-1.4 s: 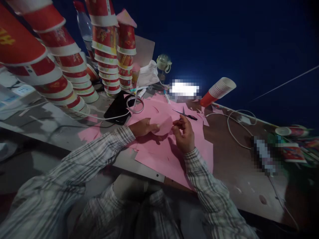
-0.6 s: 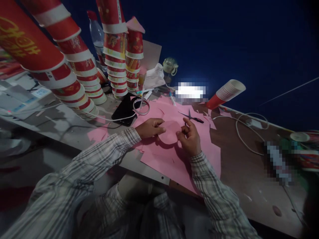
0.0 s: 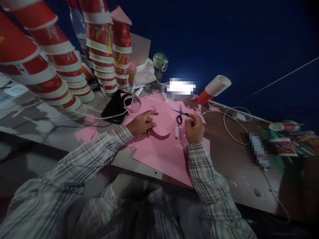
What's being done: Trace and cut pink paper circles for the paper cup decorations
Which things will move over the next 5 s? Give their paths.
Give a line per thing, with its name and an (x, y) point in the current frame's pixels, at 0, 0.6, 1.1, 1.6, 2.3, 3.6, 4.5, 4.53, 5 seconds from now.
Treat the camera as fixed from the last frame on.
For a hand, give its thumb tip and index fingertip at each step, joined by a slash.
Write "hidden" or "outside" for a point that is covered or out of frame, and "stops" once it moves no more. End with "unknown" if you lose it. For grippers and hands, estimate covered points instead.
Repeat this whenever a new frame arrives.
pink paper circle: (162, 124) (159, 117) (159, 117) (159, 117) (159, 118) (158, 116) (159, 118) (159, 118) (160, 114)
black-handled scissors: (181, 114) (181, 114) (181, 114) (181, 114) (182, 116) (187, 115) (178, 119) stops
small white tube with orange end: (176, 132) (175, 129) (174, 126) (172, 135) stops
left hand: (156, 124)/(158, 115) (153, 119)/(154, 109) (153, 119)/(154, 110) (153, 119)/(154, 110) (152, 119)/(154, 111) (153, 117)/(153, 113) (154, 117)/(153, 113) (154, 117)/(153, 113) (158, 117)/(151, 119)
right hand: (187, 118)/(188, 116) (170, 129)/(174, 120) (173, 130)/(174, 120) (183, 119)/(184, 116) (179, 122)/(183, 116) (187, 118)/(189, 118) (184, 129)/(172, 119) (184, 129)/(171, 119) (184, 127)/(169, 119)

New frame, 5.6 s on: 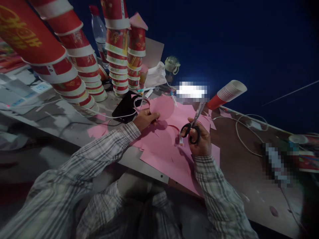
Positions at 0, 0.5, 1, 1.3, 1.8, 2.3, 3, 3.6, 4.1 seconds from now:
black-handled scissors: (194, 123) (179, 127) (175, 128) (175, 128) (170, 131) stops
left hand: (160, 114)/(157, 118) (158, 106)/(154, 114) (157, 108)/(155, 113) (162, 111)/(158, 111) (159, 109)/(154, 112) (162, 111)/(158, 113) (165, 113)/(161, 115) stops
right hand: (191, 128)/(188, 120) (176, 132)/(173, 126) (171, 135)/(169, 128) (170, 135)/(169, 128) (166, 139)/(166, 131) stops

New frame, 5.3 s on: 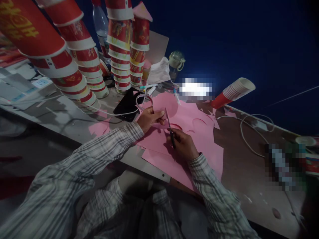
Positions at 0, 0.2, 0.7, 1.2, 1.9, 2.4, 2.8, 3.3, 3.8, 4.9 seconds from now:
pink paper circle: (165, 105) (165, 105) (165, 105) (163, 103) (165, 106) (168, 109) (172, 118) (171, 118) (170, 115) (167, 120)
black-handled scissors: (170, 130) (170, 130) (171, 131) (172, 131) (198, 121) (194, 120) (193, 120) (189, 123) (191, 121) (191, 121)
left hand: (168, 111)/(163, 113) (168, 111)/(164, 113) (168, 111)/(163, 113) (165, 109)/(161, 112) (164, 112)/(162, 113) (169, 116)/(163, 119) (171, 123)/(166, 126) (172, 124)/(166, 126) (170, 120)/(166, 123) (170, 124)/(167, 125)
right hand: (167, 137)/(166, 130) (167, 137)/(166, 130) (168, 137)/(166, 130) (168, 138)/(168, 132) (192, 128)/(199, 121) (192, 126)/(195, 118) (193, 126)/(195, 121) (196, 125)/(197, 121) (177, 121)/(179, 122) (181, 96)/(179, 95)

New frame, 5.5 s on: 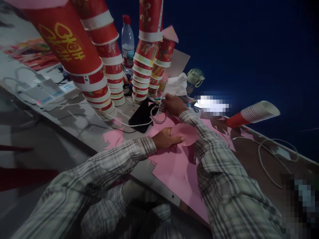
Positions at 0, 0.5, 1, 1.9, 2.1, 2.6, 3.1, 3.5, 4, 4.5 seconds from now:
pink paper circle: (184, 135) (184, 143) (185, 150) (186, 149) (186, 152) stops
white marker pen: (193, 117) (237, 141) (214, 150) (197, 150) (197, 150) (196, 152) (196, 154) (197, 157) (197, 155) (200, 154)
left hand: (186, 140)/(180, 141) (188, 149)/(177, 152) (183, 146)/(167, 152) (192, 152)/(193, 148) (192, 152)/(193, 147) (192, 153)/(192, 149) (190, 153)/(189, 149) (193, 154)/(190, 152) (193, 154)/(190, 150) (193, 159)/(192, 146)
right hand: (165, 104)/(164, 104) (237, 136)/(235, 137) (213, 149)/(213, 146) (201, 154)/(201, 145) (202, 153)/(200, 148) (204, 152)/(199, 158) (198, 159)/(197, 154) (205, 151)/(197, 167) (205, 152)/(199, 164) (200, 155)/(199, 150)

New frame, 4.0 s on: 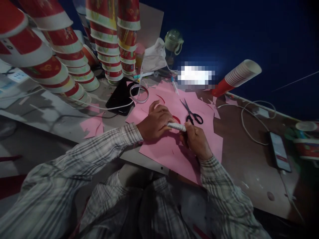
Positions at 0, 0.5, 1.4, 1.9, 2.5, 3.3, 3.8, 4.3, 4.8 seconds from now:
white marker pen: (177, 127) (180, 125) (177, 125) (176, 127) (183, 126) (182, 125) (185, 123) stops
left hand: (174, 127)/(172, 124) (175, 131)/(174, 120) (157, 127)/(168, 121) (162, 124)/(171, 114) stops
right hand: (186, 122)/(181, 135) (181, 126)/(181, 122) (177, 128)/(175, 124) (175, 129)/(173, 126) (181, 128)/(182, 125) (180, 127)/(181, 123) (182, 126)/(182, 122) stops

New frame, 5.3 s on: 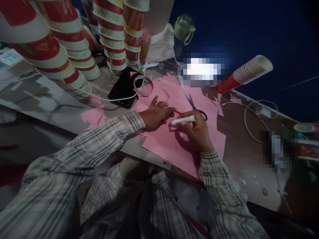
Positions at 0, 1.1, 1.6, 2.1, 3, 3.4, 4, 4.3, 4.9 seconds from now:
white marker pen: (183, 120) (183, 120) (184, 120) (186, 119) (190, 117) (194, 118) (189, 118) (182, 125) (190, 117)

